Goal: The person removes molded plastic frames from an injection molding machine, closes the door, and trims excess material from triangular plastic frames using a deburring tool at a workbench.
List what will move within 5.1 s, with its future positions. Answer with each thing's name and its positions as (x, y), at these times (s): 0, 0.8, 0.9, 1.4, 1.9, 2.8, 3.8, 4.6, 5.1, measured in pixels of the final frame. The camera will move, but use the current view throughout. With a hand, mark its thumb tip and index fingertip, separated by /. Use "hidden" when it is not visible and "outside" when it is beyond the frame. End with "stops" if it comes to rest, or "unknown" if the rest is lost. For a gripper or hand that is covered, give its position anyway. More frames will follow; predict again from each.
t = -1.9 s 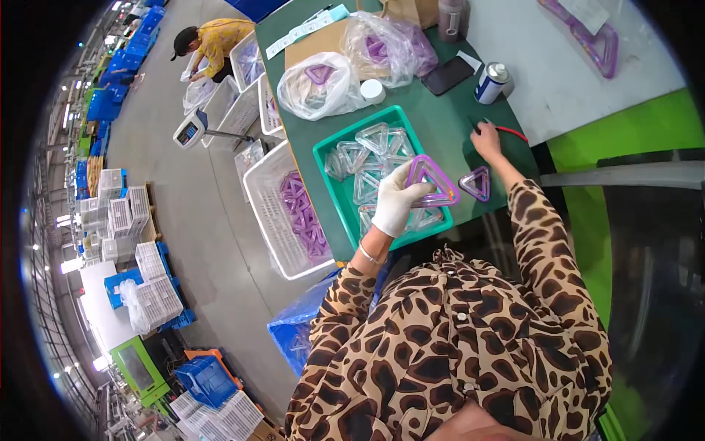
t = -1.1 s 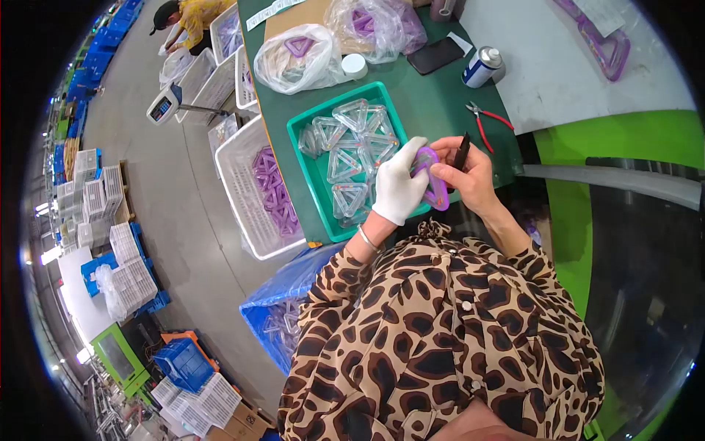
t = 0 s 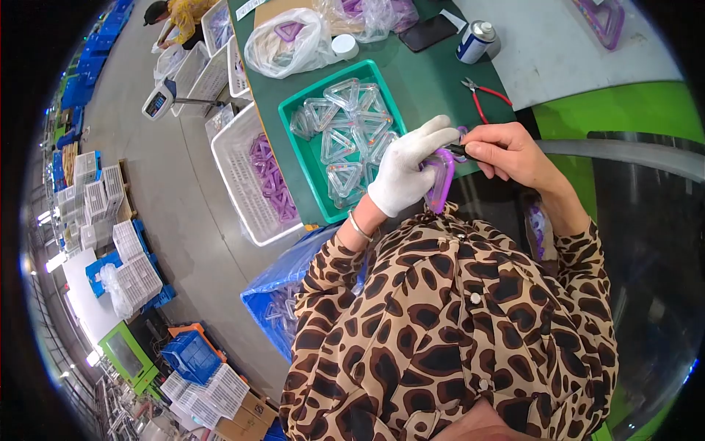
black deburring tool: (468, 149) (477, 152) (479, 153) (460, 155) (463, 158) (467, 164) (467, 169) (468, 154) (468, 162)
left hand: (432, 160)/(453, 132) (433, 158)/(451, 133) (435, 159)/(452, 135) (436, 157)/(451, 132) (433, 156)/(445, 135) (433, 157)/(440, 127) (433, 160)/(447, 131) (433, 158)/(452, 134) (428, 157)/(445, 128)
right hand: (471, 147)/(464, 152) (481, 199)/(469, 195) (472, 181)/(459, 160) (467, 168)/(460, 149) (468, 179)/(457, 170) (451, 171)/(450, 145) (459, 182)/(448, 153) (474, 163)/(461, 147) (477, 166)/(463, 143)

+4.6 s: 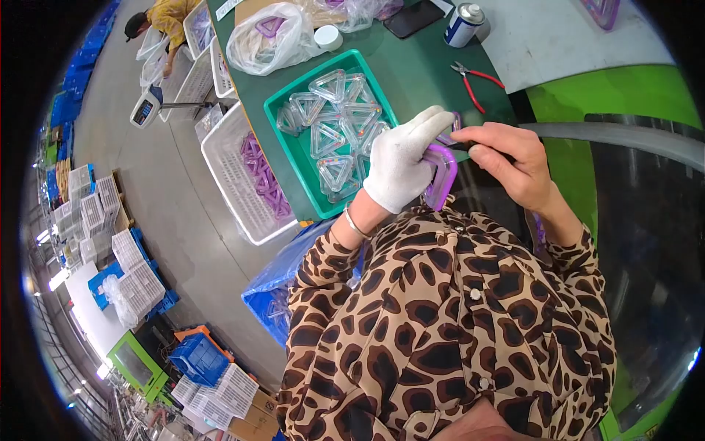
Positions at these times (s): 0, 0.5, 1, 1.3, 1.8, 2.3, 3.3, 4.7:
purple triangular plastic frame: (438, 176) (433, 170) (429, 168) (435, 169) (433, 141) (439, 162) stops
black deburring tool: (474, 144) (474, 154) (475, 163) (475, 169) (478, 170) (490, 166) (478, 147) (475, 163)
left hand: (431, 148)/(451, 121) (426, 147)/(443, 114) (422, 145)/(440, 114) (432, 146)/(444, 111) (429, 135)/(412, 94) (426, 140)/(448, 110) (430, 145)/(452, 122) (435, 144)/(451, 120)
right hand: (478, 153)/(462, 135) (481, 156)/(465, 130) (474, 174)/(456, 152) (463, 169)/(447, 135) (447, 170)/(448, 144) (467, 162)/(467, 143) (477, 147)/(469, 145) (461, 166)/(459, 143)

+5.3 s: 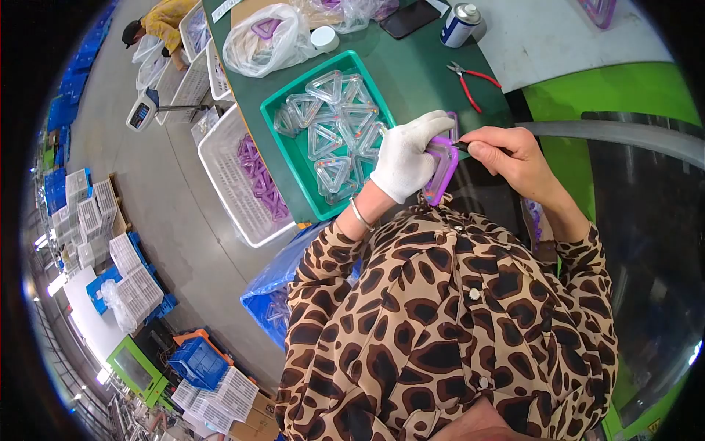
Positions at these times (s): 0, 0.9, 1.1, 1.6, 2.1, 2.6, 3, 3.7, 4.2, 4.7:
purple triangular plastic frame: (439, 170) (427, 142) (424, 140) (248, 194) hidden hidden hidden hidden hidden hidden
purple triangular plastic frame: (452, 126) (452, 126) (452, 126) (450, 130) (443, 133) (452, 121) (436, 112) (435, 107) (434, 104) (439, 111)
black deburring tool: (476, 147) (463, 168) (463, 163) (467, 126) (473, 135) (498, 132) (480, 131) (476, 144) (475, 144) (480, 120)
left hand: (435, 148)/(450, 125) (429, 137)/(429, 109) (431, 137)/(426, 110) (255, 192)/(253, 189) (401, 136)/(414, 139) (433, 120)/(448, 112) (421, 118)/(424, 112) (419, 112)/(425, 106) (420, 113)/(423, 104) (423, 119)/(428, 110)
right hand: (474, 146)/(463, 143) (440, 172)/(443, 143) (437, 179)/(435, 146) (460, 128)/(468, 117) (464, 136)/(462, 122) (477, 136)/(480, 124) (461, 139)/(456, 130) (478, 148)/(469, 135) (471, 159)/(463, 148) (469, 128)/(464, 125)

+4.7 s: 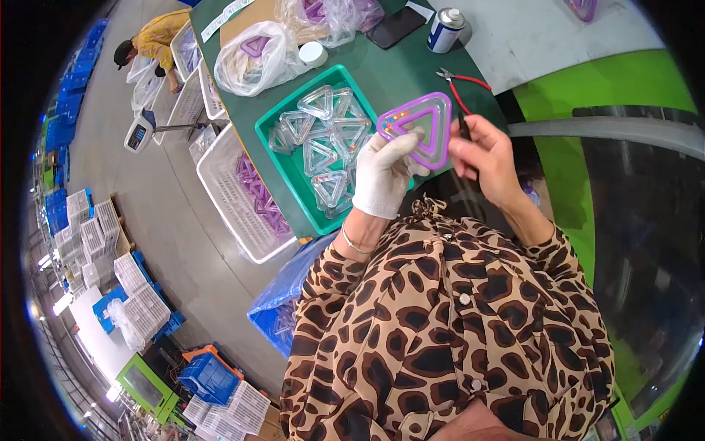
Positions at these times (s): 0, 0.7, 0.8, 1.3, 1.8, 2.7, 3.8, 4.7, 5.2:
purple triangular plastic frame: (420, 129) (425, 136) (422, 116) (416, 124) (418, 145) (407, 149) (287, 197) hidden hidden
black deburring tool: (464, 130) (476, 123) (476, 121) (468, 126) (452, 106) (460, 145) (440, 123) (455, 101) hidden
left hand: (409, 134)/(413, 125) (422, 145)/(422, 127) (418, 140)/(413, 112) (411, 138)/(409, 116) (409, 136)/(399, 112) (401, 131)/(396, 112) (271, 195)/(263, 184) (410, 129)/(410, 118) (381, 213)/(369, 203)
right hand: (454, 140)/(449, 136) (458, 122)/(451, 116) (459, 121)/(454, 117) (457, 127)/(447, 122) (441, 117)/(442, 125) (460, 147)/(450, 138) (438, 131)/(432, 123) (559, 288)/(560, 286) (504, 214)/(501, 213)

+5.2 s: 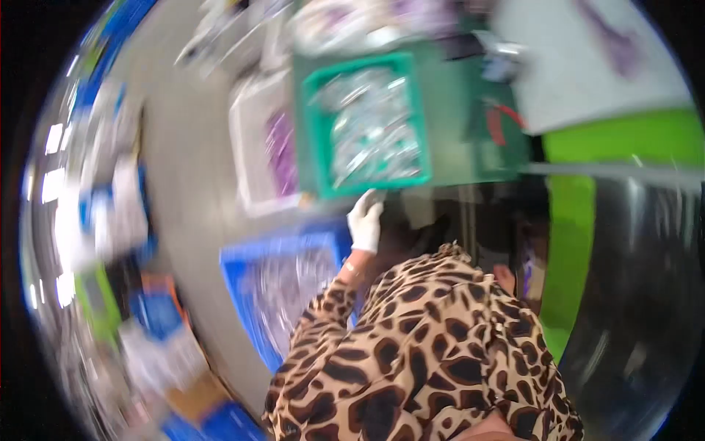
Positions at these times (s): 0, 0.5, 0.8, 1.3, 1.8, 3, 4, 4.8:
bunch of clear plastic triangles: hidden hidden hidden (312, 275) (305, 288) (339, 178) hidden hidden
bunch of clear plastic triangles: hidden hidden hidden hidden hidden hidden (313, 281) (288, 303)
left hand: (376, 207)/(370, 194) (326, 306)/(328, 310) (321, 302)/(325, 314) (302, 276)/(310, 286) (311, 291)/(314, 291) (333, 203)/(318, 189) (299, 284)/(304, 284) (284, 313)/(276, 308)
right hand: (498, 270)/(496, 268) (325, 289)/(320, 274) (298, 273)/(303, 257) (295, 274)/(307, 253) (299, 294)/(306, 285) (337, 167)/(336, 163) (290, 281)/(303, 280) (285, 308)/(281, 290)

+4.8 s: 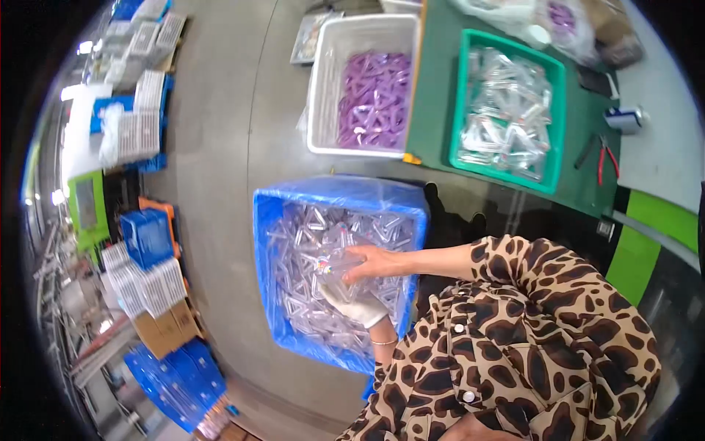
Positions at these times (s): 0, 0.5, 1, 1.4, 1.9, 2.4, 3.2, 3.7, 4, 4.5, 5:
bunch of clear plastic triangles: (342, 271) (529, 113) (544, 105) (541, 138) hidden hidden hidden hidden hidden hidden hidden
green sliding machine door with window: hidden (644, 336) (644, 336) (644, 336) (662, 360) hidden hidden hidden hidden hidden hidden
purple molded frames on a sprue: hidden hidden hidden hidden hidden hidden hidden (669, 383) (670, 383) (670, 381) (632, 329)
left hand: (339, 282)/(326, 272) (509, 118)/(498, 99) (541, 114)/(524, 88) (536, 128)/(534, 107) (658, 213)/(670, 200) unknown
right hand: (350, 280)/(341, 257) (547, 127)/(536, 113) (547, 137)/(547, 129) (623, 298)/(629, 293) outside (650, 417)/(652, 411) unknown

